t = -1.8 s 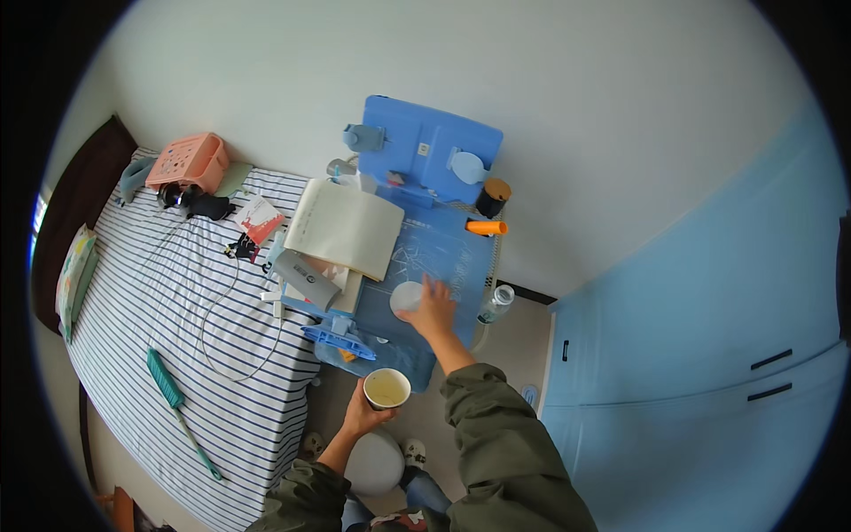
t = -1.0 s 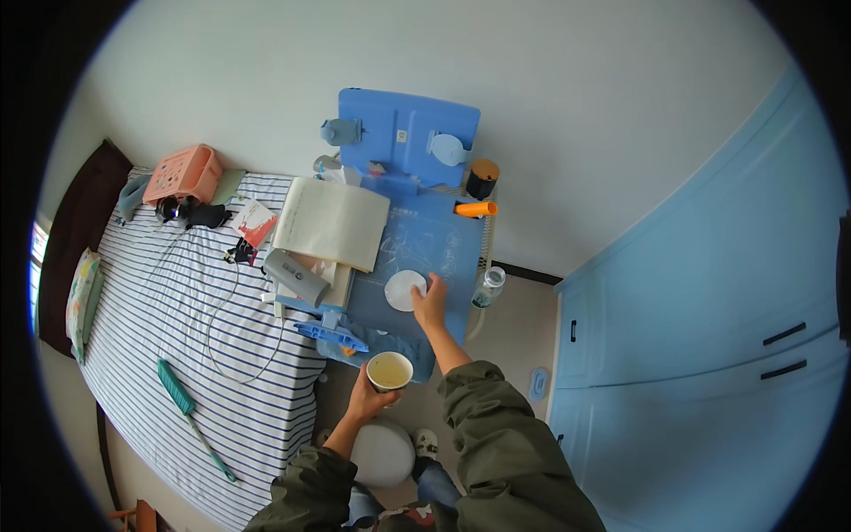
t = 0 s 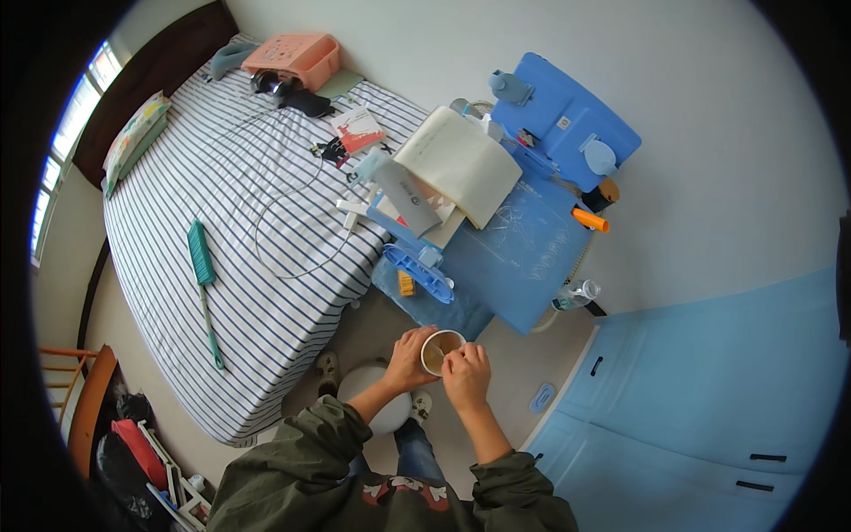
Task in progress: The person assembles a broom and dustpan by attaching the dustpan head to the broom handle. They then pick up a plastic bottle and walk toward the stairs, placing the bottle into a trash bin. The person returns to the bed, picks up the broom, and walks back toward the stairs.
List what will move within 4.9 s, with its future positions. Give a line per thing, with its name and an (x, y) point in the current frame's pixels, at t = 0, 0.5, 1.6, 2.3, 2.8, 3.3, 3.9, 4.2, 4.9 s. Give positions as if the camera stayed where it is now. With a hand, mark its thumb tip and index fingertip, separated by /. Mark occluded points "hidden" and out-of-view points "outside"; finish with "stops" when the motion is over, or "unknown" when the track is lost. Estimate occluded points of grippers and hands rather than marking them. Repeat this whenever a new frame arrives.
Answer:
paper cup: (441, 354) (450, 363) (471, 310) stops
clear plastic bottle: (576, 295) (576, 295) (576, 295) (576, 295) (570, 293) (582, 311) (458, 386) (386, 362) (221, 329)
white bottle cap: hidden hidden (444, 284) (602, 332) (585, 282) (613, 299) (469, 405) (385, 362) (194, 310)
left hand: (441, 373)/(436, 329) (444, 385)/(441, 343) (337, 403)/(333, 392) (368, 365)/(369, 354) (564, 317)/(564, 276) (574, 333)/(581, 299) (456, 410)/(483, 384) (388, 378)/(380, 333) (250, 355)/(251, 332)
right hand: (448, 359)/(452, 359) (432, 374)/(464, 339) (451, 293)/(456, 278) (592, 339)/(609, 327) (579, 308)/(585, 285) (590, 320)/(597, 288) (502, 401)/(471, 370) (408, 347)/(416, 347) (233, 312)/(254, 314)

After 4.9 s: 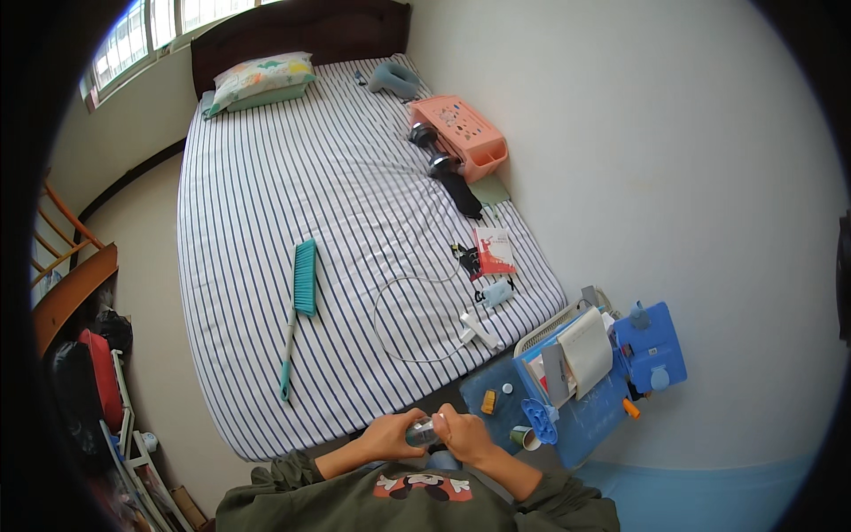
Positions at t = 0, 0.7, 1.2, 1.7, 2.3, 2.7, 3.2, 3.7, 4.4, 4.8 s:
clear plastic bottle: (423, 432) (417, 393) (323, 367) (329, 377) (329, 381) (331, 383) (337, 376) (332, 381) (335, 371) (334, 371)
white bottle cap: (437, 426) (345, 383) (314, 365) (320, 383) (320, 388) (326, 392) (335, 382) (328, 388) (331, 372) (330, 372)
white tissue: hidden hidden (479, 339) (451, 352) (471, 326) (420, 363) (374, 402) hidden hidden hidden
white power strip with charger: (479, 330) (479, 330) (479, 330) (479, 330) (479, 330) (479, 330) (479, 330) (456, 338) (519, 299) (553, 270)
left hand: (423, 451)/(420, 428) (421, 404)/(407, 384) (333, 370)/(314, 366) (340, 380)/(317, 375) (341, 384)/(314, 381) (347, 389)/(334, 397) (369, 381)/(371, 381) (336, 393)/(303, 392) (337, 376)/(321, 369) (333, 377)/(318, 370)
right hand: (433, 419)/(443, 423) (416, 376)/(421, 382) (481, 345)/(487, 335) (464, 360)/(463, 350) (482, 328)/(480, 330) (433, 359)/(431, 361) (376, 387)/(374, 388) (452, 351)/(463, 339) (518, 302)/(526, 303) (554, 272)/(560, 267)

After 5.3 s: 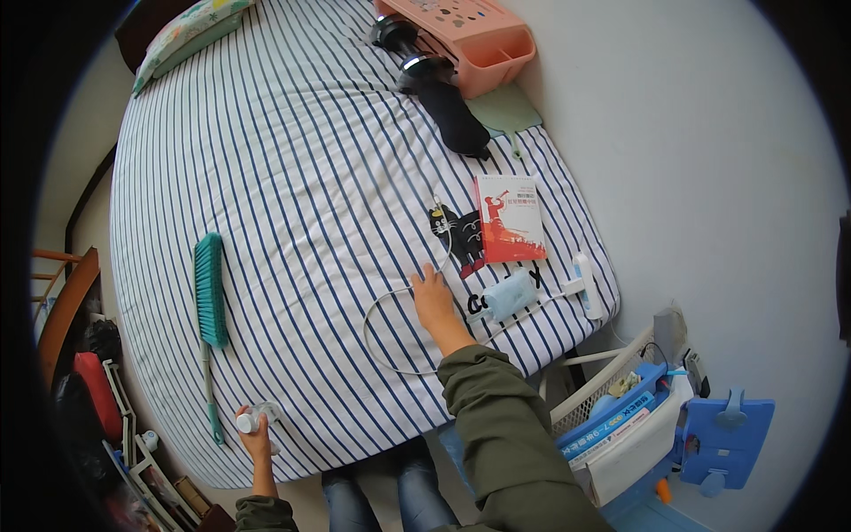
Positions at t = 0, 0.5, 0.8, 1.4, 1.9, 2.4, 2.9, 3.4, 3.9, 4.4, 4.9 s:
clear plastic bottle: (258, 418) (258, 414) (257, 414) (258, 415) (261, 422) (250, 485) (245, 481) (238, 487) (238, 493) (238, 492) outside
white bottle cap: (246, 423) (244, 418) (241, 416) (243, 417) (241, 426) (220, 497) (212, 498) (206, 507) (206, 513) (207, 513) outside
white charging cable: (370, 313) (605, 196) (627, 174) (633, 222) hidden hidden hidden hidden hidden hidden hidden
light blue power bank in plastic sleeve: (509, 295) (509, 295) (509, 295) (505, 298) (428, 315) outside outside outside hidden hidden hidden
left hand: (263, 416)/(247, 407) (263, 412)/(248, 403) (261, 412)/(246, 403) (262, 412)/(247, 403) (267, 417)/(253, 410) (258, 478)/(241, 458) (245, 478)/(229, 457) (237, 486)/(224, 466) (239, 489)/(228, 474) (243, 490)/(232, 473) outside/(238, 505)
right hand: (420, 286)/(420, 282) (638, 163)/(625, 172) (644, 209)/(646, 210) (512, 300)/(504, 278) (447, 307)/(428, 277) outside/(340, 490) outside outside outside outside unknown

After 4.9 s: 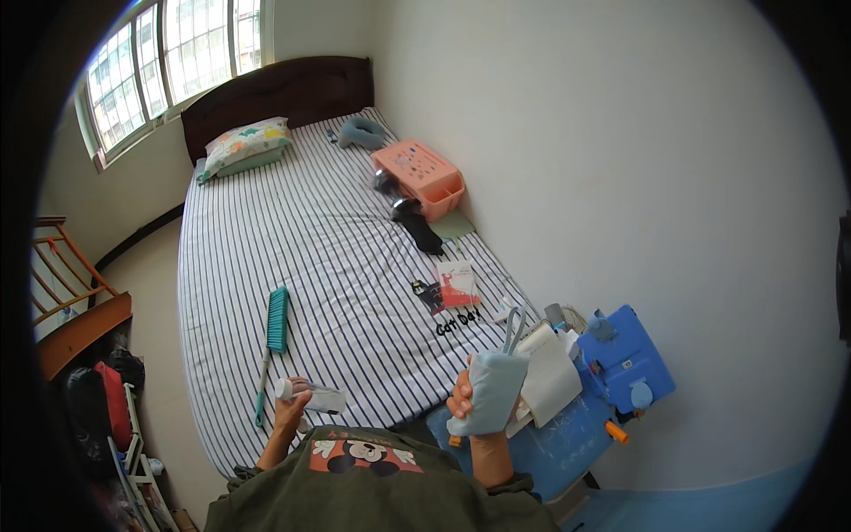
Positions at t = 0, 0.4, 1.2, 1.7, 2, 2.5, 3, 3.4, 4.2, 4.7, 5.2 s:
clear plastic bottle: (312, 396) (366, 420) (397, 432) (378, 434) (377, 433) (371, 434) (369, 436) (369, 435) (361, 424) (335, 419) (332, 423)
white bottle cap: (283, 388) (338, 388) (372, 421) (341, 401) (340, 399) (334, 402) (333, 407) (337, 406) (327, 382) (312, 365) (303, 373)
light blue power bank in plastic sleeve: (491, 392) (462, 397) (417, 367) (407, 378) (410, 378) (403, 379) (402, 378) (403, 380) (390, 365) (377, 362) (371, 379)
left hand: (311, 395)/(304, 383) (362, 426)/(380, 403) (397, 450)/(418, 409) (362, 436)/(390, 390) (358, 440)/(391, 387) (351, 441)/(384, 387) (353, 446)/(386, 390) (359, 445)/(390, 396) (331, 412)/(368, 373) (300, 392)/(345, 354) (293, 403)/(340, 368)
right hand: (524, 371)/(478, 358) (514, 387)/(442, 369) (400, 365)/(435, 334) (447, 364)/(436, 340) (449, 362)/(452, 354) (449, 380)/(450, 376) (439, 371)/(446, 354) (426, 378)/(434, 352) (414, 377)/(426, 354) (407, 396)/(414, 381) (417, 404)/(416, 385)

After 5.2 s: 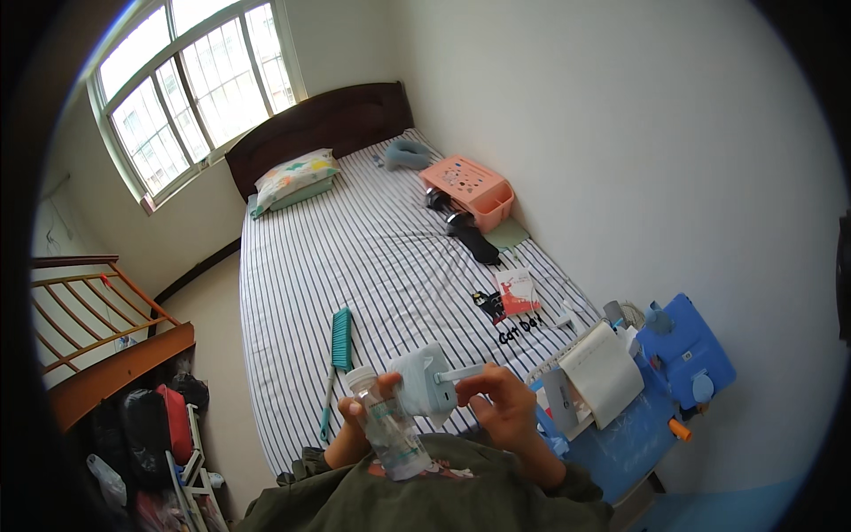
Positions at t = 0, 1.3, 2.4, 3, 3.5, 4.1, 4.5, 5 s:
clear plastic bottle: (388, 426) (402, 427) (398, 425) (418, 433) (427, 429) (440, 434) (446, 439) (447, 442)
white bottle cap: (360, 379) (371, 381) (375, 374) (378, 396) (400, 420) (435, 444) (444, 446) (444, 449)
light blue power bank in plastic sleeve: (424, 382) (437, 376) (444, 370) (446, 369) (443, 358) (456, 375) (467, 377) (467, 377)
left hand: (351, 408)/(396, 373) (367, 408)/(414, 373) (362, 390)/(418, 367) (394, 428)/(432, 378) (430, 448)/(443, 398) (442, 431)/(458, 403) (449, 431)/(452, 409) (450, 432)/(449, 410)
right hand: (468, 403)/(466, 384) (462, 389)/(471, 339) (448, 395)/(467, 322) (462, 382)/(450, 338) (468, 359)/(460, 341) (474, 368)/(465, 344) (491, 364)/(464, 351) (470, 386)/(464, 349)

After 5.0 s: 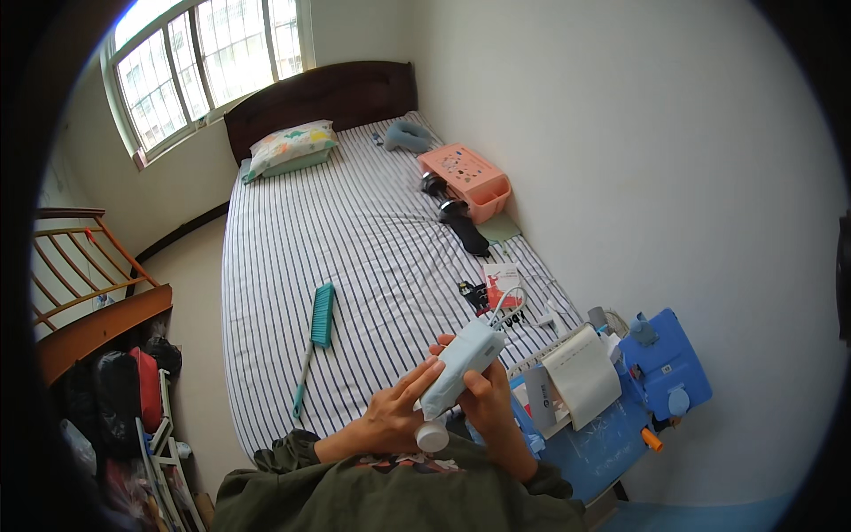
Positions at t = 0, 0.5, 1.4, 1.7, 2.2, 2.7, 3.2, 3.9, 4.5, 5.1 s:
clear plastic bottle: (435, 431) (439, 427) (406, 423) (361, 431) (369, 456) (371, 458) (372, 459) (375, 456) (369, 462) (367, 462)
white bottle cap: (432, 438) (437, 433) (383, 395) (335, 417) (328, 465) (337, 468) (338, 468) (350, 467) (341, 472) (337, 474)
light blue power bank in plastic sleeve: (461, 366) (467, 362) (487, 363) (479, 357) (455, 393) (437, 417) (438, 415) (431, 411) (464, 405) (468, 410)
left hand: (438, 421)/(440, 398) (441, 419)/(441, 400) (391, 411)/(428, 402) (328, 363)/(387, 429) (426, 393)/(435, 385) (423, 415)/(441, 398) (424, 411)/(441, 398) (416, 392)/(435, 391) (431, 412)/(437, 395) (438, 421)/(454, 372)
right hand: (466, 375)/(461, 337) (456, 385)/(456, 338) (527, 380)/(461, 341) (519, 351)/(460, 338) (489, 374)/(438, 381) (470, 390)/(416, 412) (467, 389)/(415, 409) (465, 384)/(414, 404) (502, 371)/(438, 373) (509, 377)/(444, 379)

